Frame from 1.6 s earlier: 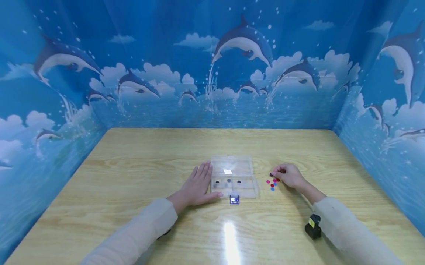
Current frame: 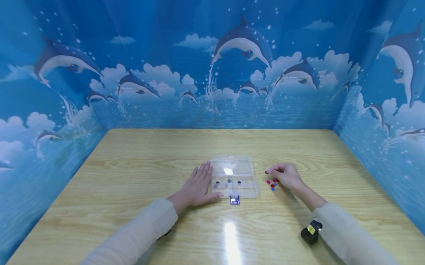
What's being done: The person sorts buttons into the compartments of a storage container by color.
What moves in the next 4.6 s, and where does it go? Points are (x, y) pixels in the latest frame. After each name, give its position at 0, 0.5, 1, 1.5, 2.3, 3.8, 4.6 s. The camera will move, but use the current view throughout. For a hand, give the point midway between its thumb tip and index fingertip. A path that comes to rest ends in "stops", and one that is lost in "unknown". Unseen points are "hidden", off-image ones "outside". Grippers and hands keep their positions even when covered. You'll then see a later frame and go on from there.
black button: (266, 172) (262, 173) (258, 175) (250, 176) (239, 177) (240, 182) (240, 182)
right hand: (269, 172) (265, 172) (260, 174) (253, 174) (242, 176) (240, 176) (252, 174)

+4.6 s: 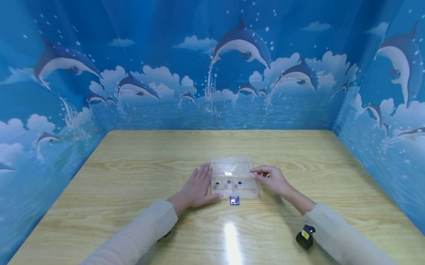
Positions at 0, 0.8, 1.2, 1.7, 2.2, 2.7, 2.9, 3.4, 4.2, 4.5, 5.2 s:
right hand: (251, 174) (264, 177) (268, 180) (271, 185) (272, 190) stops

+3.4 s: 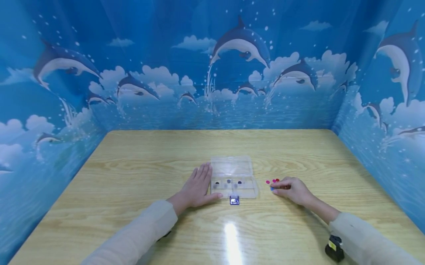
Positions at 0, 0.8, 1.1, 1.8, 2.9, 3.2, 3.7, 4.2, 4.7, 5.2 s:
light blue button: (272, 189) (272, 189) (272, 189) (272, 189) (272, 184) (271, 181) (269, 177) (264, 177) (259, 177) (252, 177)
right hand: (272, 189) (272, 189) (272, 190) (273, 190) (274, 183) (274, 182) (272, 180) (267, 178) (261, 177) (255, 178)

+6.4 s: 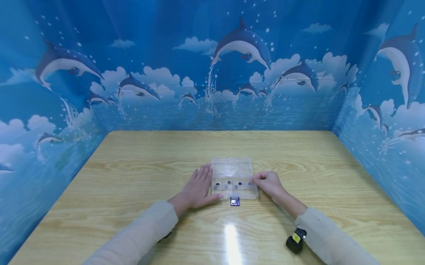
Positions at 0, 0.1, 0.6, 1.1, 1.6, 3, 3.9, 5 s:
right hand: (251, 182) (251, 182) (251, 179) (255, 177) (260, 176) (273, 180) (276, 185) (276, 185)

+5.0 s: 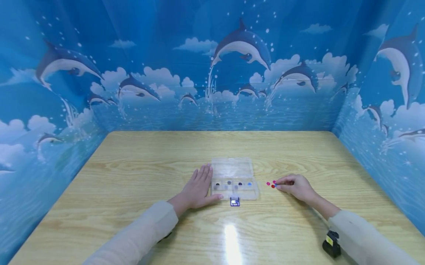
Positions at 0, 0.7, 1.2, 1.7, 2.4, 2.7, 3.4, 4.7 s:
light blue button: (276, 185) (276, 185) (277, 185) (277, 182) (275, 178) (273, 176) (267, 175) (251, 178)
right hand: (276, 185) (277, 186) (277, 186) (278, 184) (277, 180) (275, 178) (268, 177) (254, 179)

